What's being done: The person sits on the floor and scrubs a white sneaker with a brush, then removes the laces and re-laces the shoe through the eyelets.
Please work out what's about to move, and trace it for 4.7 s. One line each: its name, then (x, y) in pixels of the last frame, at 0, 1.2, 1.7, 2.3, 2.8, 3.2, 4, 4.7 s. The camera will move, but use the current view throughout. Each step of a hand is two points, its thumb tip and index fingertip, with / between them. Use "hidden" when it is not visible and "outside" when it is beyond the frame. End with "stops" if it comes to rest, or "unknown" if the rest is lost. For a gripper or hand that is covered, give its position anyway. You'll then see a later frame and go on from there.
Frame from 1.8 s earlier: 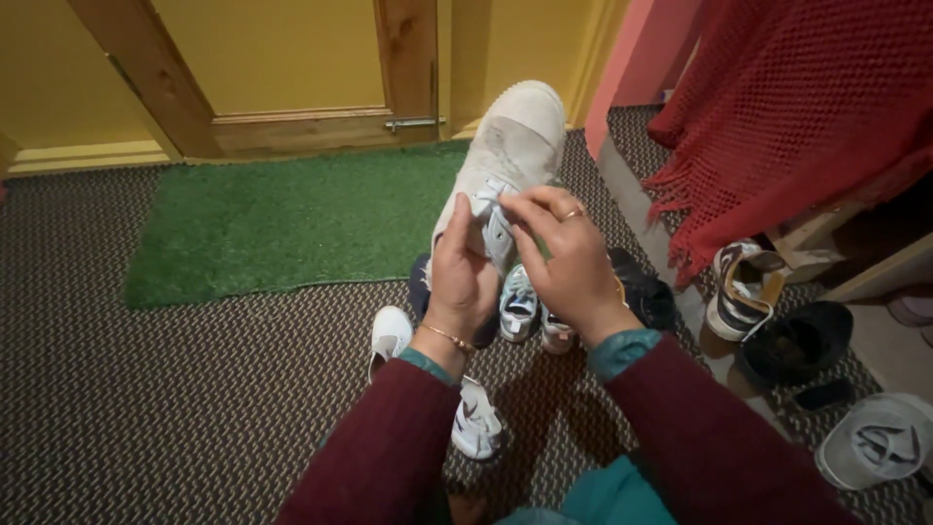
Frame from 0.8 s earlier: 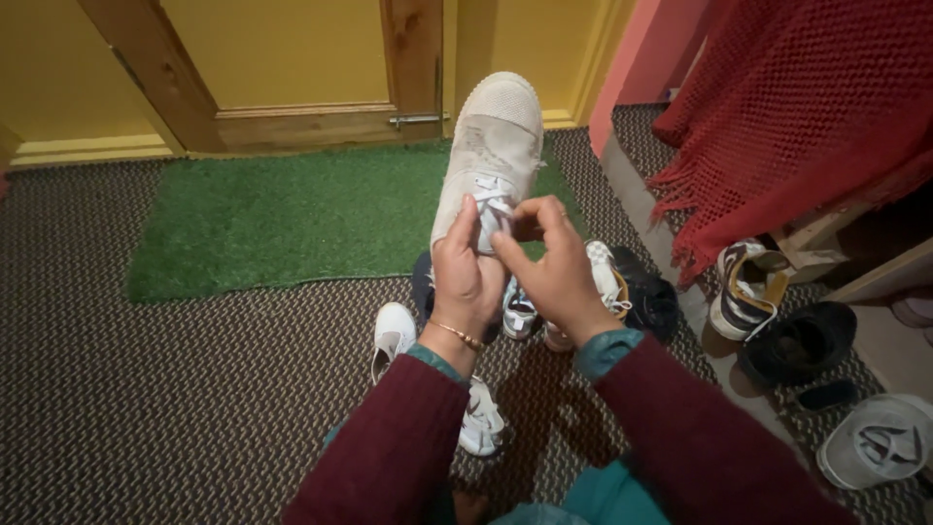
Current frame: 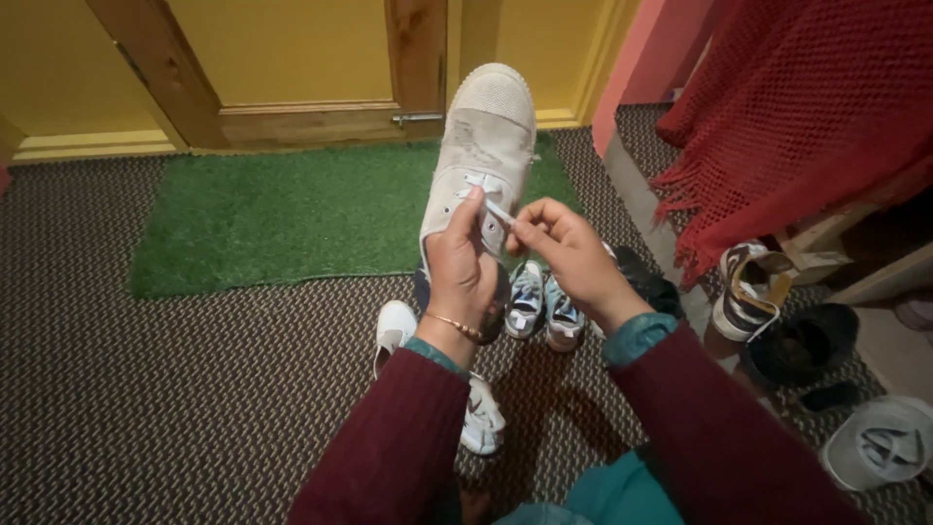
white canvas sneaker: (478, 172) (389, 179) (402, 180) (447, 194) (471, 200) stops
white shoelace: (493, 204) (480, 197) (446, 230) (476, 204) (496, 205) stops
left hand: (472, 193)/(476, 182) (395, 179)/(384, 162) (400, 184)/(402, 169) (454, 199)/(454, 219) (476, 208)/(482, 223) (485, 222)/(492, 231) (504, 222)/(507, 218) (500, 221)/(511, 226)
right hand: (522, 225)/(516, 227) (610, 223)/(613, 216) (530, 272)/(533, 273) (515, 216)/(519, 209) (519, 206)/(529, 203) (519, 206)/(533, 204) (517, 206)/(530, 200) (515, 214)/(521, 209)

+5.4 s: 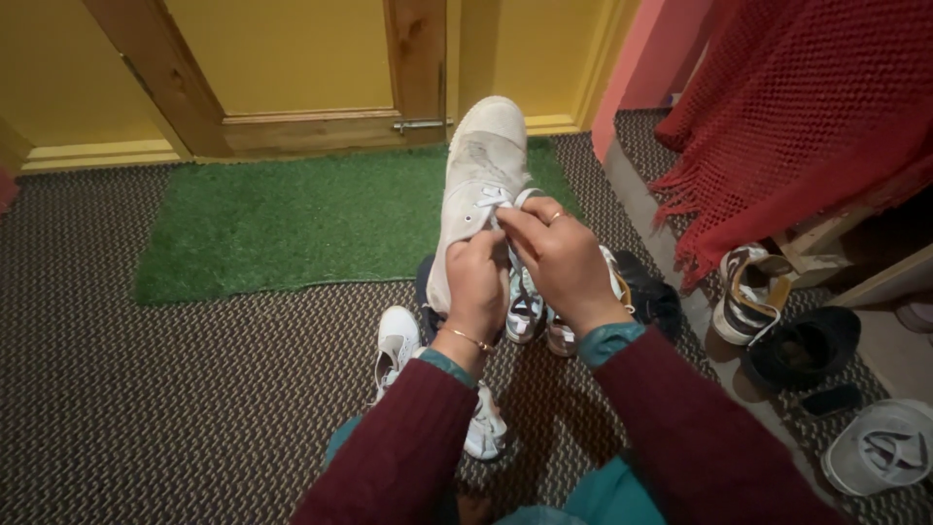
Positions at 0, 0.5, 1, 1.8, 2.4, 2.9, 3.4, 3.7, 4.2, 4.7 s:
white canvas sneaker: (477, 195) (484, 191) (484, 190) (490, 178) (502, 176) (509, 180) (503, 177) stops
white shoelace: (497, 201) (506, 201) (508, 199) (494, 204) (498, 210) (505, 209) stops
left hand: (495, 230)/(498, 241) (516, 241)/(523, 257) (522, 236)/(531, 234) (501, 229)/(506, 210) (511, 237)/(521, 220) (509, 232)/(516, 226) (516, 235)/(524, 218) (523, 245)/(536, 234) (530, 250)/(539, 248) (527, 241)/(538, 223)
right hand: (510, 234)/(502, 210) (517, 222)/(519, 211) (479, 263)/(472, 249) (542, 196)/(530, 182) (524, 218)/(527, 213) (534, 216)/(532, 214) (531, 212)/(523, 196) (522, 229)/(516, 210) (522, 232)/(521, 217) (529, 234)/(521, 221)

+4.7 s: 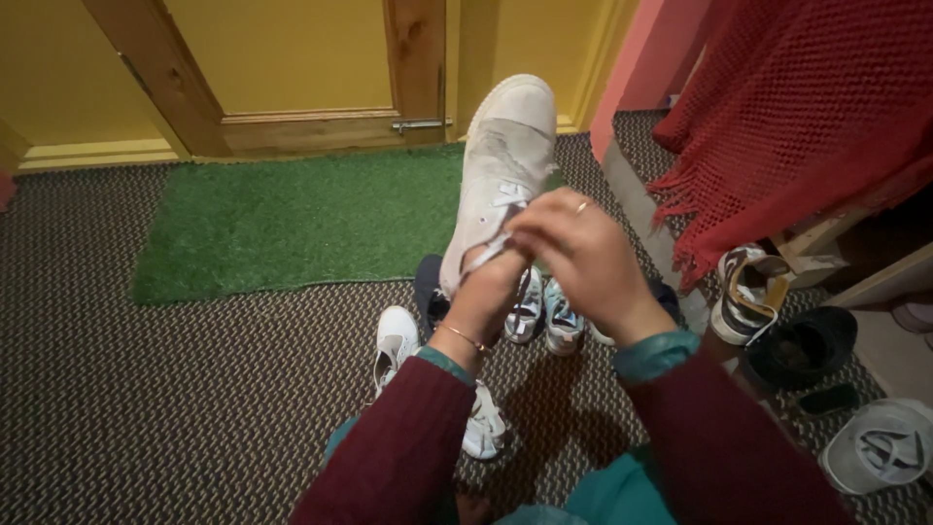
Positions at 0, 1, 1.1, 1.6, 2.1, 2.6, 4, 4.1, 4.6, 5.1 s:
white canvas sneaker: (499, 182) (497, 184) (502, 185) (503, 187) (508, 195) (525, 202) (531, 244) (528, 245) (532, 283) (516, 223)
white shoelace: (507, 213) (501, 208) (499, 212) (490, 215) (500, 222) (515, 230) (569, 227) (566, 224) (557, 248) (516, 237)
left hand: (527, 242)/(537, 224) (494, 221)/(513, 192) (465, 205)/(502, 184) (438, 196)/(504, 175) (448, 198)/(515, 182) (492, 214)/(535, 203) (564, 263)/(567, 245) (557, 254)/(560, 251) (568, 264)/(581, 293) (486, 218)/(518, 208)
right hand: (529, 235)/(520, 222) (540, 225)/(516, 202) (540, 230)/(513, 202) (531, 238)/(497, 202) (511, 244)/(514, 226) (532, 228)/(533, 220) (652, 154)/(639, 129) (622, 172)/(608, 130) (556, 178)/(546, 131) (538, 227)/(534, 217)

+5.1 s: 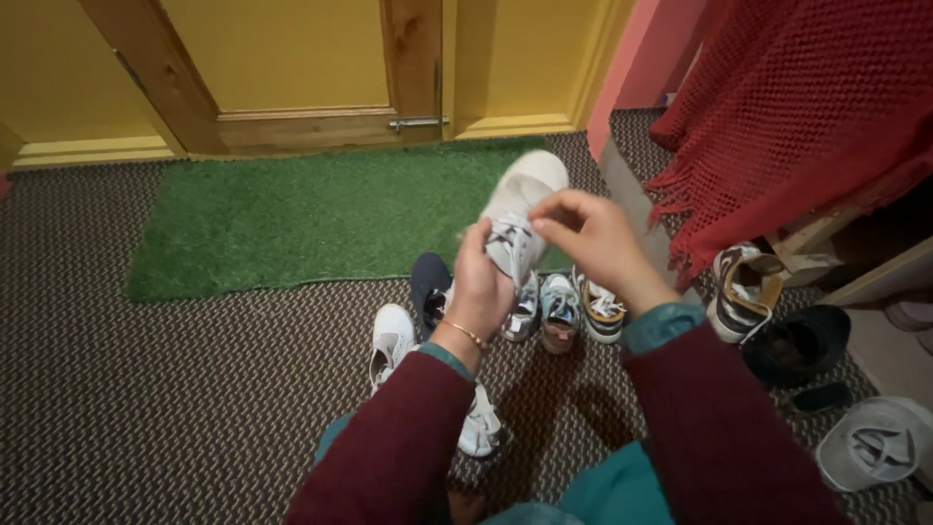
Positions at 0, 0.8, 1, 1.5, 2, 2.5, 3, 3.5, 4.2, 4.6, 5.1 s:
white canvas sneaker: (513, 223) (473, 204) (477, 196) (469, 194) (435, 188) (436, 192) (450, 195) (495, 201) (510, 227) (527, 236) (529, 251)
white shoelace: (513, 236) (482, 224) (495, 220) (488, 227) (488, 215) (506, 207) (464, 221) (493, 224) (524, 230) (556, 210) (615, 213)
left hand: (483, 218)/(515, 209) (459, 214)/(476, 201) (468, 218)/(483, 209) (456, 215)/(469, 204) (430, 204)/(440, 187) (407, 204)/(430, 175) (415, 206)/(445, 177) (462, 209)/(507, 201) (522, 234)/(542, 229) (515, 235)/(532, 238) (538, 260)/(545, 259)
right hand: (535, 226)/(531, 217) (506, 249)/(517, 245) (532, 232)/(546, 229) (555, 269)/(564, 259) (620, 225)/(624, 237) (674, 188)/(674, 198) (631, 231)/(644, 230) (504, 236)/(505, 221) (542, 218)/(544, 212) (598, 163)/(592, 157) (771, 103)/(775, 87)

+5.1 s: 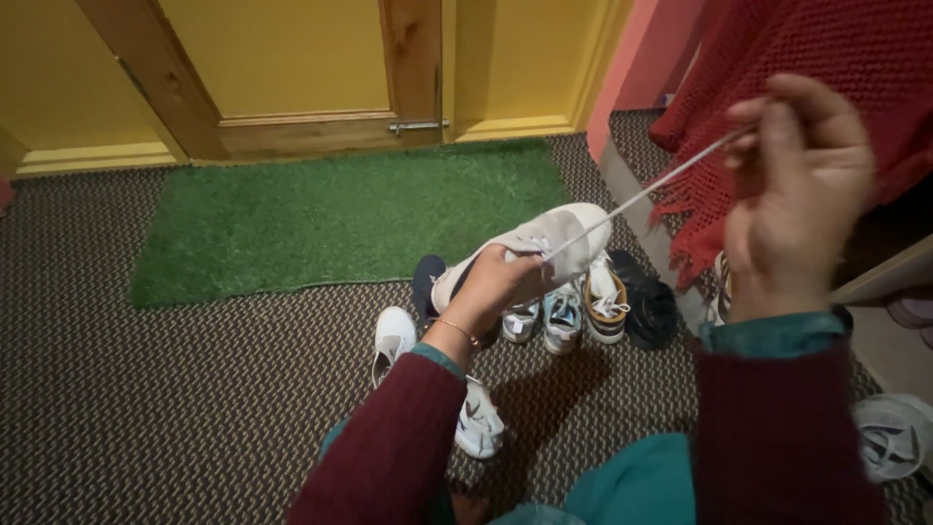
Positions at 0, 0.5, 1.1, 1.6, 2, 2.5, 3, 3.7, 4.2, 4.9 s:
white canvas sneaker: (528, 252) (518, 223) (508, 208) (502, 209) (499, 207) (489, 214) (535, 228) (537, 239) (526, 213) (521, 211)
white shoelace: (612, 214) (521, 250) (516, 212) (512, 210) (512, 207) (505, 211) (550, 217) (538, 244) (507, 223) (506, 220)
left hand: (537, 262)/(543, 260) (504, 232)/(529, 237) (486, 227)/(515, 209) (486, 229)/(515, 216) (493, 228)/(516, 215) (502, 231)/(526, 223) (543, 256)/(548, 253) (519, 242)/(539, 231) (501, 232)/(527, 216) (501, 232)/(527, 219)
right hand: (766, 103)/(770, 88) (531, 255)/(526, 250) (514, 235)/(532, 222) (507, 234)/(524, 222) (508, 220)/(531, 211) (517, 215)/(518, 203) (565, 169)/(568, 175) (591, 154)/(580, 140) (527, 246)/(537, 236) (518, 253)/(520, 247)

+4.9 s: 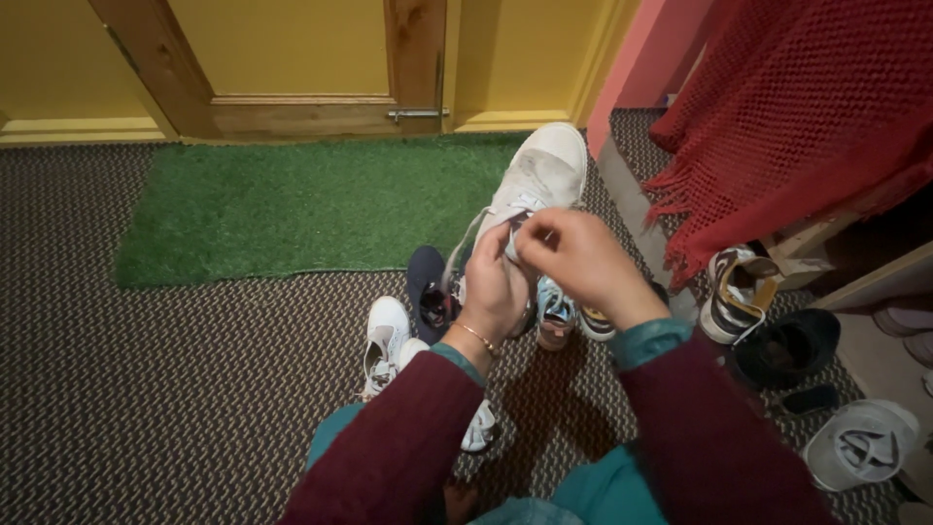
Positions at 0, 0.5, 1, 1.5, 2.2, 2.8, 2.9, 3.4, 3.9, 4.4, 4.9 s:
white canvas sneaker: (525, 204) (514, 207) (514, 211) (519, 214) (496, 237) (522, 250) (517, 253) (515, 276) (524, 287) (521, 278) (517, 288)
white shoelace: (510, 213) (510, 210) (517, 211) (524, 214) (524, 221) (532, 258) stops
left hand: (504, 225)/(531, 213) (502, 222)/(530, 206) (501, 221)/(523, 208) (510, 225)/(534, 210) (534, 231)/(538, 226) (508, 220)/(504, 214) (507, 215)/(505, 205) (506, 235)/(495, 236) (503, 253)/(507, 247) (513, 249)/(517, 229) (511, 228)/(504, 229)
right hand: (522, 247)/(523, 240) (518, 238)/(523, 216) (532, 242)/(533, 229) (526, 229)/(533, 226) (538, 221)/(536, 219) (544, 217)/(542, 209) (540, 221)/(536, 214) (527, 241)/(522, 228) (528, 246)/(524, 235) (535, 240)/(532, 227) (534, 239)/(531, 227)

